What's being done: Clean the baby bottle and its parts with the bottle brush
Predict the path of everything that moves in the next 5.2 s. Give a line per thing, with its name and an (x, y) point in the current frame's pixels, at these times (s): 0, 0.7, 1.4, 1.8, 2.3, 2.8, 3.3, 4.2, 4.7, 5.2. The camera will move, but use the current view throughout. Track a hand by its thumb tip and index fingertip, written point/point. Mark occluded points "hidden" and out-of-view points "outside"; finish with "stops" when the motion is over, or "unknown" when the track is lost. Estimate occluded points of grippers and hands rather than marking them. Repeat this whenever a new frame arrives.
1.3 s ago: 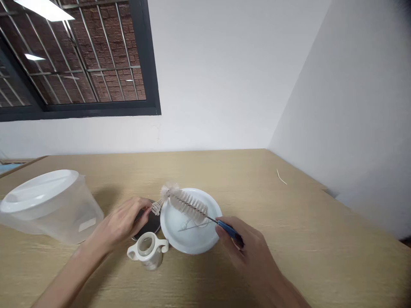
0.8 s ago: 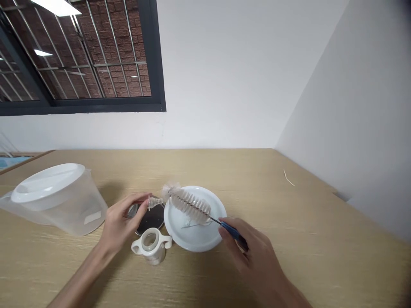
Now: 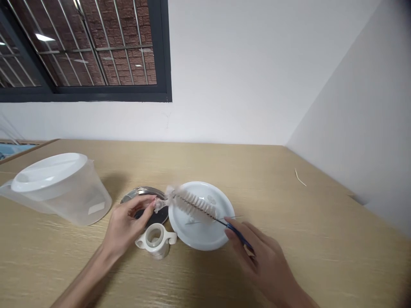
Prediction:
bottle brush with blue handle: (208, 215) (202, 222) (206, 217) (211, 216) (208, 219) (210, 224) (215, 223) (223, 206) (211, 218) (208, 221)
right hand: (230, 233)/(223, 221) (228, 243)/(220, 228) (230, 238)/(222, 225) (235, 237)/(228, 224) (231, 238)/(225, 226) (235, 240)/(227, 228) (237, 237)/(230, 226) (241, 229)/(236, 219) (234, 236)/(229, 222) (229, 239)/(223, 225)

